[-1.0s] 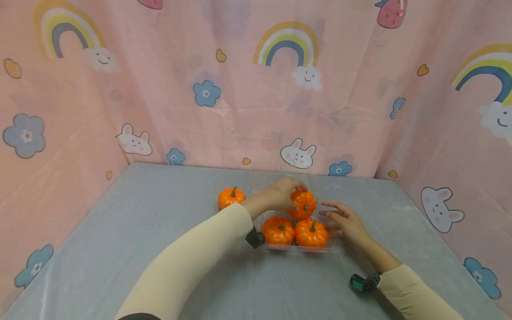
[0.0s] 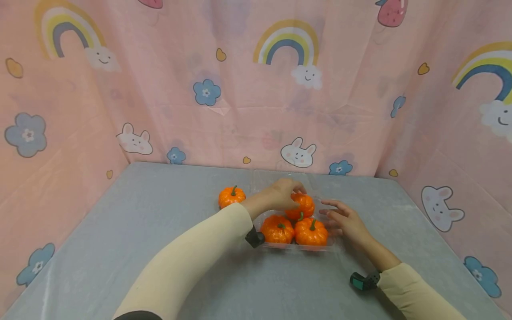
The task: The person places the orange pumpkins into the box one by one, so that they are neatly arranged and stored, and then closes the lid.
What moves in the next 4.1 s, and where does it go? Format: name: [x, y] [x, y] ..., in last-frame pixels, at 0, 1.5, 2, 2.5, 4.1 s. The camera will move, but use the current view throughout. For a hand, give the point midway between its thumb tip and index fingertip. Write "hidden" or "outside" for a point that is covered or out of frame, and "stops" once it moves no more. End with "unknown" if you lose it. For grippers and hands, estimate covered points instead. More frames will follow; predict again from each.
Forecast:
left hand: [309, 200] [280, 184] [265, 180] [252, 180] [237, 191]

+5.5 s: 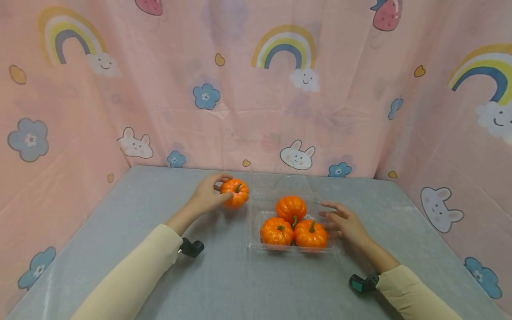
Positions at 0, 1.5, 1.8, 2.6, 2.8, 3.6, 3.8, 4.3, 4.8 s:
small orange pumpkin: [234, 193] [263, 198] [266, 203] [269, 203] [269, 203] [272, 200] [272, 201] [270, 206] [269, 206]
left hand: [240, 186] [270, 195] [274, 199] [277, 202] [277, 201] [279, 198] [279, 199] [277, 204] [278, 203]

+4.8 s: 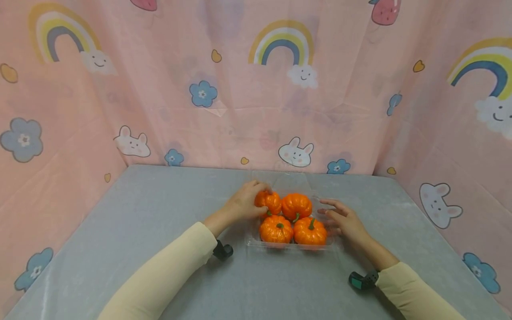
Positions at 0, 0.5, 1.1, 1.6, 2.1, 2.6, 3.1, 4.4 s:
clear plastic hinged box lid: [282, 182] [282, 182] [282, 182] [282, 182] [281, 181] [281, 163] [283, 162] [292, 174]
left hand: [277, 201] [270, 189] [257, 183] [258, 184] [258, 184] [259, 182] [257, 184] [257, 192]
right hand: [329, 205] [330, 205] [334, 209] [338, 215] [338, 219] stops

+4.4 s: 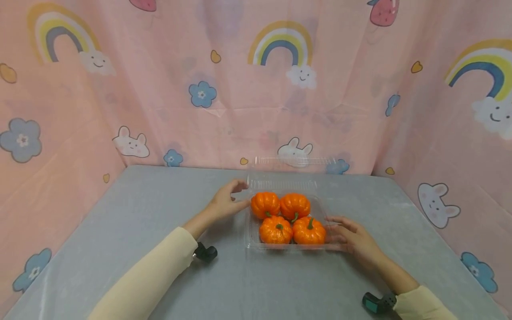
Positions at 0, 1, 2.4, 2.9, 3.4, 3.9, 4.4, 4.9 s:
clear plastic hinged box lid: [291, 174] [292, 209] [291, 216] stops
left hand: [256, 193] [256, 203] [258, 230] stops
right hand: [334, 221] [345, 232] [343, 235] stops

